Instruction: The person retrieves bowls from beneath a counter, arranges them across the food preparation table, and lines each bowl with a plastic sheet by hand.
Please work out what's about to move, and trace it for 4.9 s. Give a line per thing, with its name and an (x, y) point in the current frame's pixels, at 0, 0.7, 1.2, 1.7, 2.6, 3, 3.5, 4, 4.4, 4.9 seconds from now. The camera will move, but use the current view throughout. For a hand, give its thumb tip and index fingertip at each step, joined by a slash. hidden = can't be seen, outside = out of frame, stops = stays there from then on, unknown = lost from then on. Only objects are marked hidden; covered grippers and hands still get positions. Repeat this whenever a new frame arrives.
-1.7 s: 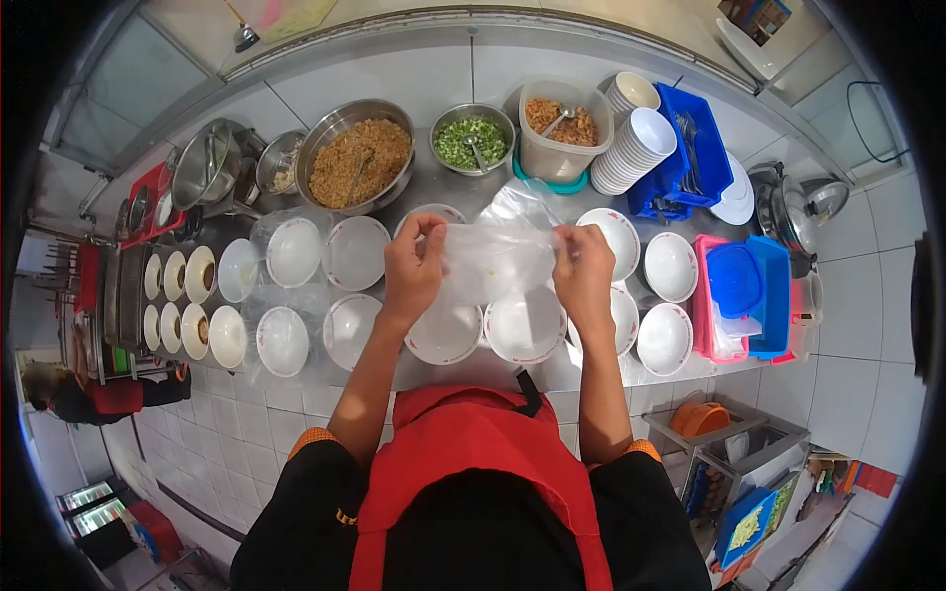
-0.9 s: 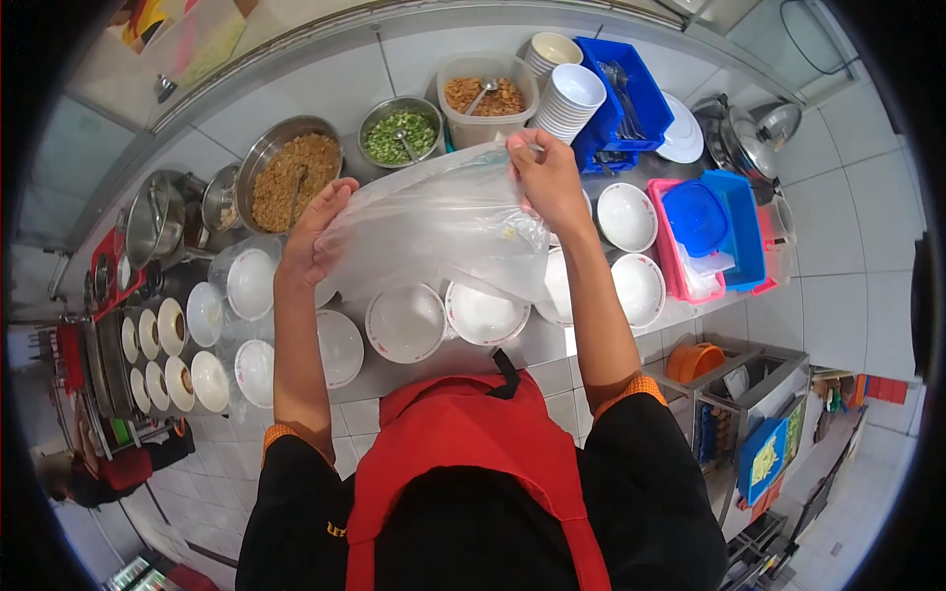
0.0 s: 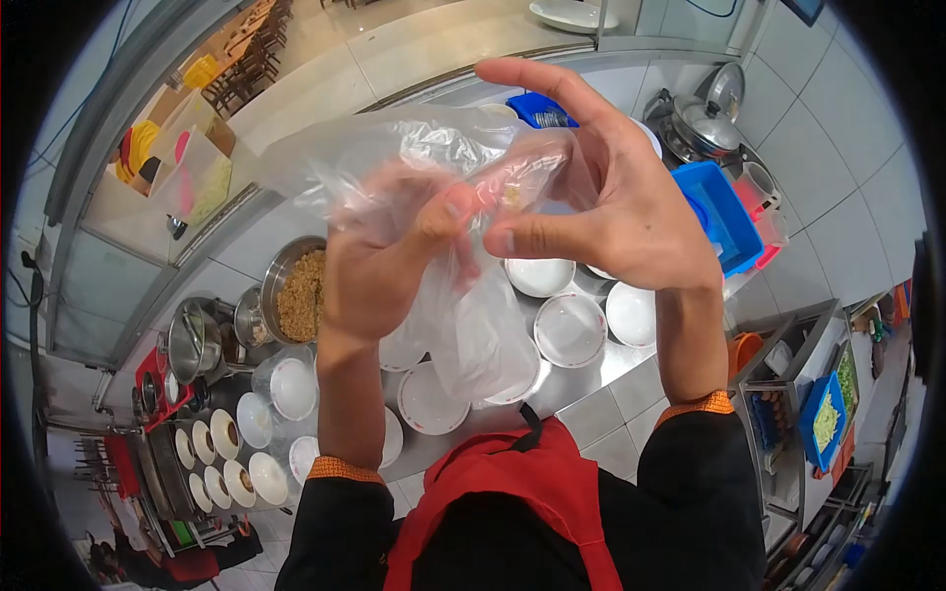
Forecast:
clear plastic sheet: (451, 236) (402, 269) (401, 266) (487, 301) (571, 335) (595, 327) (493, 325) (337, 425) (361, 437) (370, 431)
left hand: (461, 195)/(460, 194) (382, 218)/(382, 218) (385, 212)/(394, 215) (435, 240)/(436, 227) (598, 287)/(589, 287) (598, 285)/(589, 292) (458, 283)/(462, 291) (271, 418)/(269, 417) (377, 430)/(358, 412) (397, 433)/(378, 410)
right hand: (503, 247)/(486, 85) (438, 250)/(455, 61) (437, 240)/(448, 79) (599, 251)/(625, 134) (672, 285)/(660, 270) (704, 312)/(692, 298) (534, 323)/(526, 289) (391, 425)/(359, 374) (392, 428)/(359, 391) (410, 409)/(405, 373)

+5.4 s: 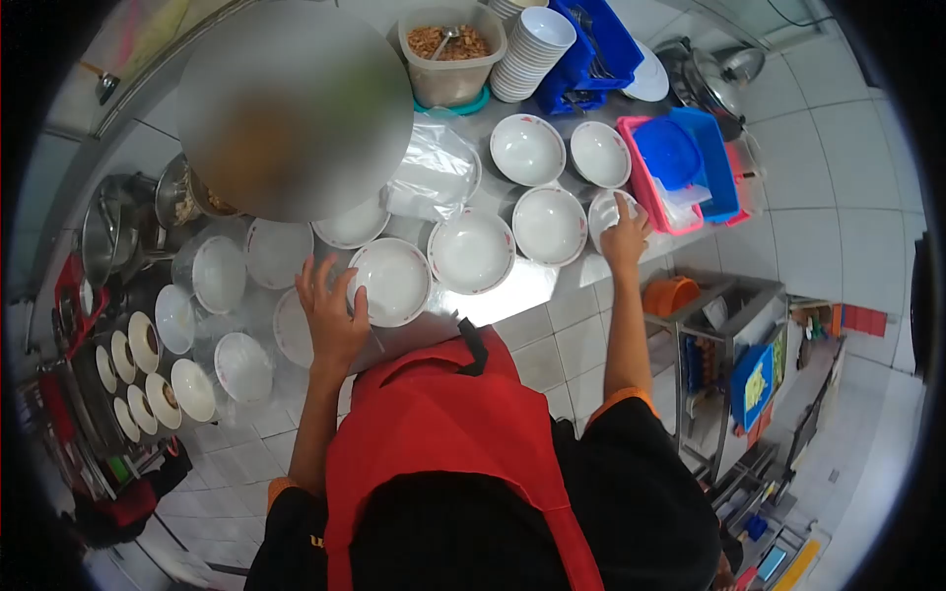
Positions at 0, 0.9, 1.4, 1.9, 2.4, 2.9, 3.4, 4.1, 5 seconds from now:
pile of plastic sheets: (432, 170) (432, 170) (432, 170) (432, 170) (432, 170) (432, 170) (432, 170) (428, 167) (480, 142)
white bowl with red pattern: (613, 220) (632, 181) (605, 151) (603, 151) (604, 152) (604, 152) hidden hidden hidden
white bowl with red pattern: (548, 225) (548, 225) (549, 225) (549, 224) (542, 146) (541, 148) (615, 149) stops
white bowl with red pattern: (528, 149) (528, 149) (528, 149) (528, 149) (534, 153) (541, 157) (605, 156) hidden hidden
white bowl with red pattern: (471, 250) (471, 250) (471, 250) (471, 250) (471, 250) (471, 250) (469, 250) (525, 230) (525, 230)
white bowl with red pattern: (389, 282) (389, 282) (389, 282) (389, 282) (389, 282) (389, 282) (389, 282) (385, 282) (422, 263)
left hand: (360, 295)/(353, 275) (491, 250)/(483, 209) (537, 272)/(550, 250) (550, 269)/(556, 262) (541, 198)/(547, 196) (542, 190)/(545, 187) (498, 276)/(495, 264) (466, 289)/(445, 269) (345, 321)/(315, 304)
right hand: (615, 228)/(620, 196) (648, 205)/(650, 194) (627, 169)/(637, 167) (615, 175)/(620, 177) (611, 180)/(586, 188) (556, 171)/(559, 160) (622, 176)/(619, 176) (471, 162)/(489, 148) (391, 186)/(390, 152)

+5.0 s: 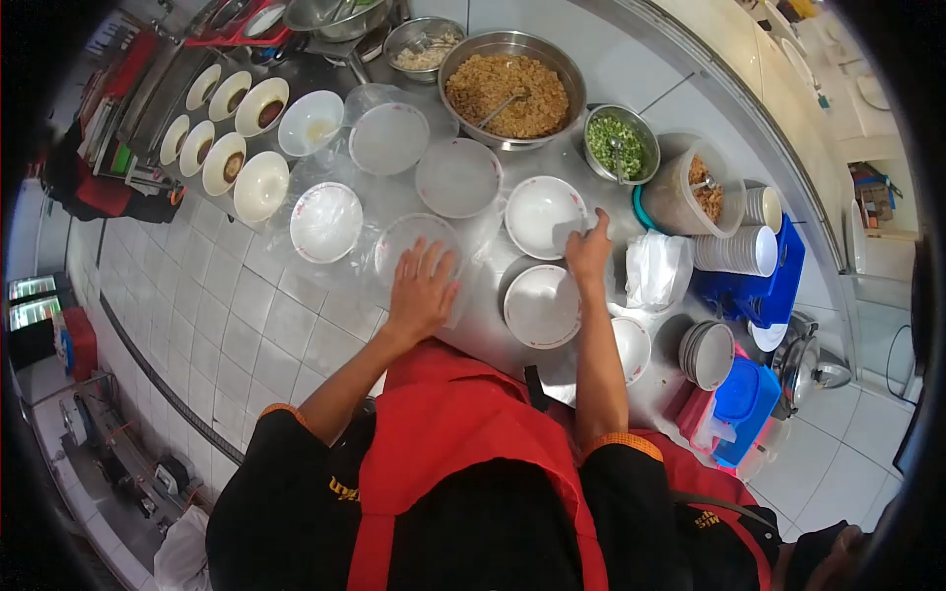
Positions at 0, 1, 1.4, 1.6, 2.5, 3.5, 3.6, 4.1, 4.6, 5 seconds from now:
clear plastic sheet: (414, 257) (455, 266) stops
white bowl with red pattern: (417, 254) (459, 267) stops
white bowl with red pattern: (545, 217) (599, 238) stops
white bowl with red pattern: (458, 177) (481, 185) stops
left hand: (459, 287)/(452, 252) (476, 292)/(474, 271) (453, 284)/(458, 273) (347, 245)/(347, 236) (336, 236)/(340, 213) (386, 245)/(394, 221) (444, 266)/(456, 244) (598, 316)/(603, 304) (676, 297)/(668, 286) (675, 279)/(667, 280)
right hand: (578, 234)/(600, 212) (518, 188)/(518, 169) (472, 210)/(462, 195) (368, 220)/(358, 210) (379, 160)/(376, 134) (626, 279)/(650, 265) (627, 292)/(654, 274) (672, 297)/(671, 307) (685, 297)/(678, 313) (681, 306)/(678, 313)

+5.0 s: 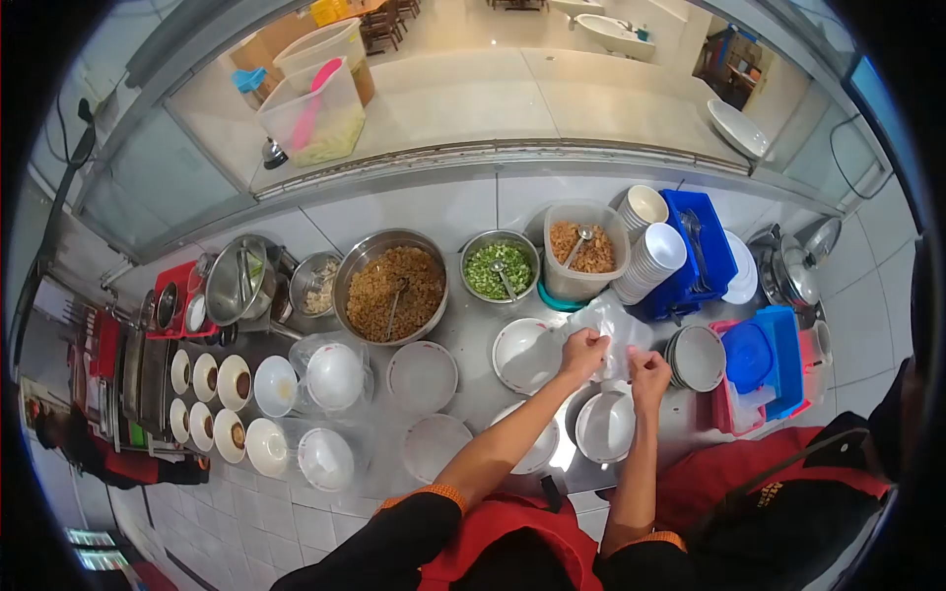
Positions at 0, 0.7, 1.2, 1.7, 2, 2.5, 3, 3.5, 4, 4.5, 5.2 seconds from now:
clear plastic sheet: (618, 340) (636, 360) (551, 332) (640, 333) (667, 346) (609, 360) (581, 381) (535, 374) (453, 319) (465, 326) (422, 349)
pile of plastic sheets: (594, 325) (594, 325) (594, 325) (594, 325) (590, 343) (573, 359) stops
left hand: (608, 338)/(604, 342) (619, 351)/(622, 353) (496, 309)/(507, 314) (596, 326)/(591, 325) (617, 365)/(612, 340) (598, 331)/(595, 338) (593, 412)/(569, 366) (481, 331)/(486, 329) (385, 310)/(381, 311) (408, 345)/(409, 315) (354, 379)/(381, 346)
right hand: (630, 353)/(632, 359) (618, 360)/(629, 366) (648, 335)/(649, 336) (691, 337)/(693, 330) (696, 342)/(699, 346) (594, 363)/(611, 378) (615, 363)/(627, 381) (595, 371)/(608, 345) (516, 306)/(504, 291) (525, 336)/(507, 310) (484, 360)/(479, 309)

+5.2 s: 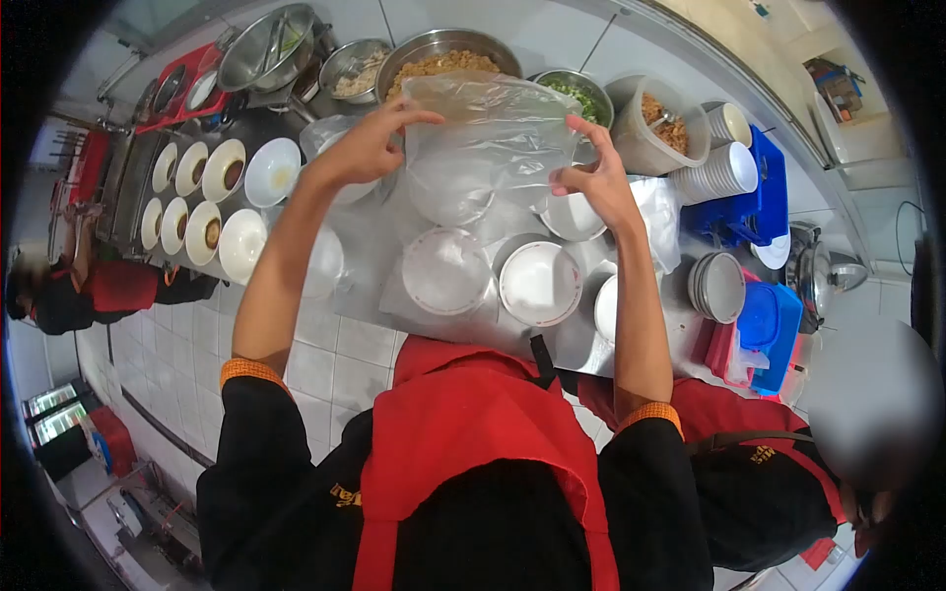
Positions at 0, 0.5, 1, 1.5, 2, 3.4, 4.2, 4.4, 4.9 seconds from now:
clear plastic sheet: (488, 140) (452, 172) (459, 177) (458, 174) (463, 179) (475, 183) stops
clear plastic sheet: hidden hidden hidden hidden hidden (580, 236) (579, 273) (594, 267) (596, 278)
left hand: (390, 153)/(440, 123) (398, 161)/(395, 120) (476, 192)/(475, 154) (469, 185)/(467, 155) (465, 206)/(463, 180) (556, 230)/(548, 234) (573, 276)/(572, 274) (580, 277)/(578, 275) (580, 277)/(580, 274)
right hand: (558, 174)/(568, 121) (510, 199)/(517, 159) (499, 212)/(510, 162) (569, 203)/(596, 168) (663, 248)/(683, 233) (605, 274)/(617, 250) (573, 291)/(593, 273) (575, 292)/(598, 274) (587, 292)/(607, 268)

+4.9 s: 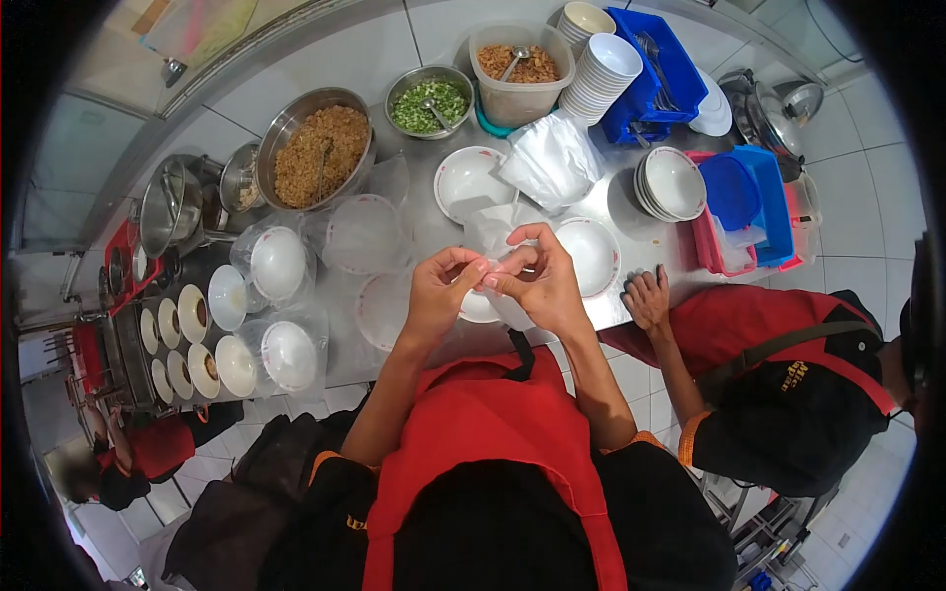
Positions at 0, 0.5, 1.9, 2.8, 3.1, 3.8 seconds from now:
clear plastic sheet: (498, 259) (515, 271) (477, 249) (485, 277) stops
left hand: (482, 267)/(484, 263) (463, 251)/(487, 250) (481, 236)/(467, 223) (410, 257)/(402, 236) (480, 305)/(486, 277) (491, 299)/(491, 268)
right hand: (493, 279)/(504, 243) (560, 240)/(565, 216) (506, 258)/(522, 258) (537, 301)/(523, 265) (548, 302)/(535, 257) (602, 204)/(605, 181)

